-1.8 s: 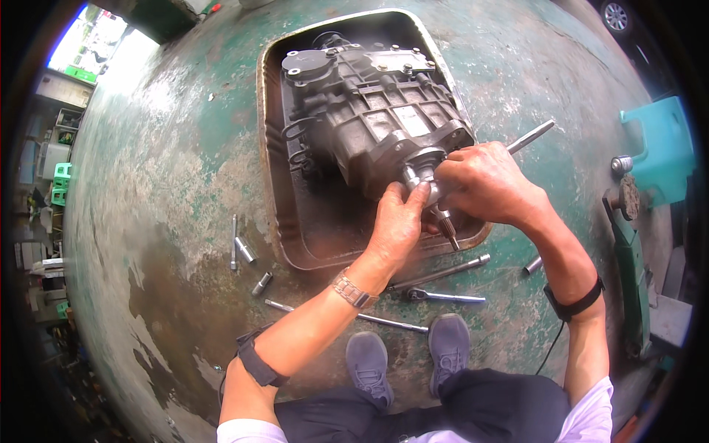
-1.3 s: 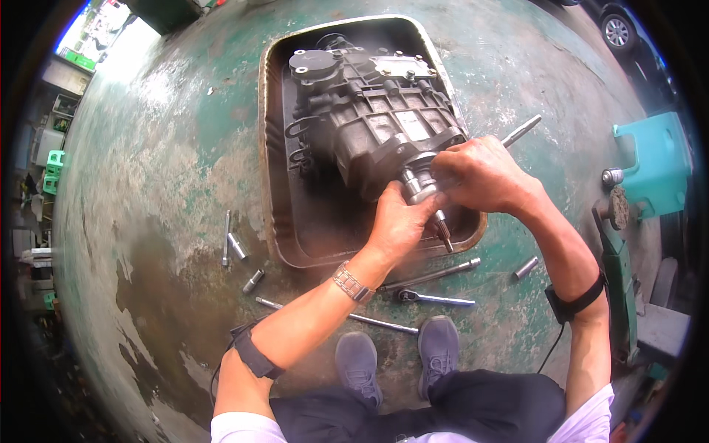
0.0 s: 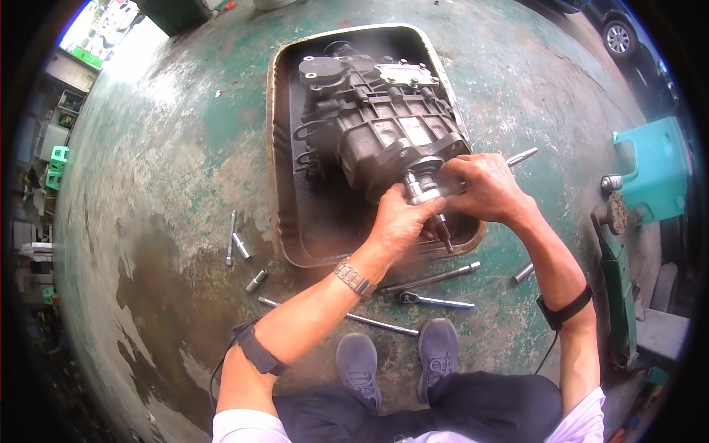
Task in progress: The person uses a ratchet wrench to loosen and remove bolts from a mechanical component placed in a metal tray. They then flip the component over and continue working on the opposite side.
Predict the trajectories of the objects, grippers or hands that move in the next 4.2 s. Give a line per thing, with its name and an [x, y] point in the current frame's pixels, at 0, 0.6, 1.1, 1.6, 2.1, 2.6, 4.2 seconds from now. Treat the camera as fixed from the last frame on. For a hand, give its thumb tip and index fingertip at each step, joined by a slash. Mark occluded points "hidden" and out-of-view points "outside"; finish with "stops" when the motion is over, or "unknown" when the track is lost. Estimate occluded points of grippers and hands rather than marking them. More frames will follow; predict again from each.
long silver ratchet wrench with socket: [479, 174] [457, 196] [466, 196] [477, 166] [477, 171] stops
left hand: [444, 199]/[438, 198] [443, 203]/[428, 190] [442, 208]/[424, 191] [438, 204]/[422, 188] [430, 208]/[417, 194] [431, 207]/[407, 190] [442, 197]/[449, 186]
right hand: [447, 201]/[451, 178] [480, 202]/[481, 188] [504, 169]/[500, 173] [538, 99]/[519, 99] [536, 109]/[521, 110] [534, 116]/[518, 116] [535, 118]/[517, 118]

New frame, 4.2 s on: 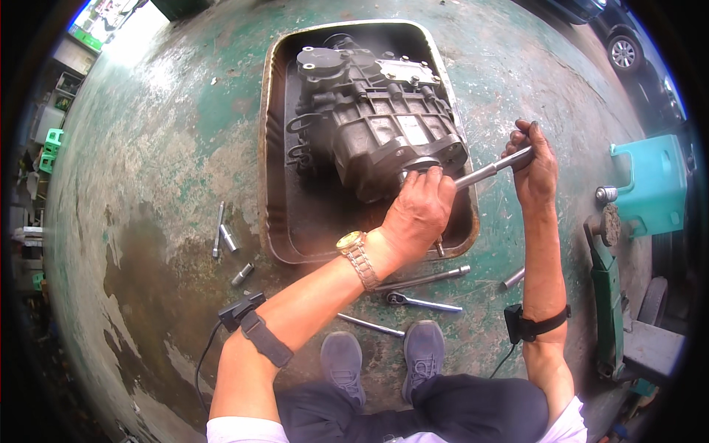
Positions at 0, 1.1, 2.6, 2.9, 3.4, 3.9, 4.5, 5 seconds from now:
long silver ratchet wrench with socket: [474, 177] [475, 176] [492, 194] [494, 204] [484, 210] [489, 218] [473, 204] [464, 198]
left hand: [437, 199]/[444, 188] [411, 217]/[406, 177] [424, 225]/[418, 197] [427, 241]/[434, 215] [422, 245]/[424, 228] [427, 238]/[388, 198] [431, 208]/[410, 195] [431, 205]/[410, 192]
right hand: [536, 125]/[518, 123] [521, 142]/[498, 144] [543, 166]/[518, 176] [541, 168]/[517, 181] [530, 171]/[505, 187] [546, 187]/[523, 194] [529, 190]/[509, 191] [512, 182]/[496, 186]

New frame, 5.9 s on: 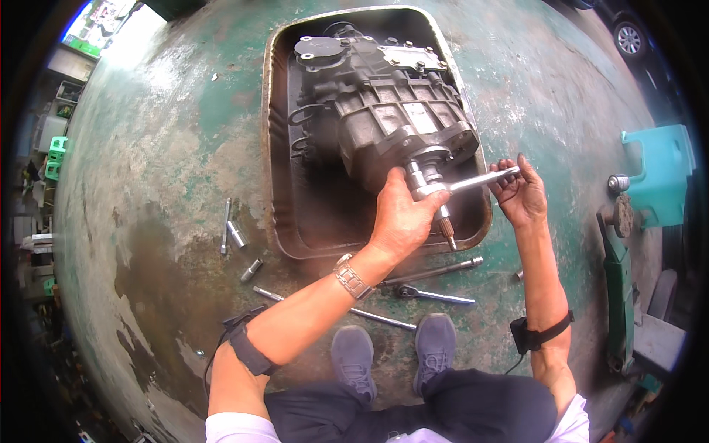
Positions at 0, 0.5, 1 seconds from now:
long silver ratchet wrench with socket: [469, 183] [474, 173] [504, 166]
left hand: [442, 191]/[419, 180] [444, 170]/[399, 166] [455, 134]/[379, 142]
right hand: [522, 155]/[512, 160] [524, 132]/[519, 148] [531, 125]/[534, 147]

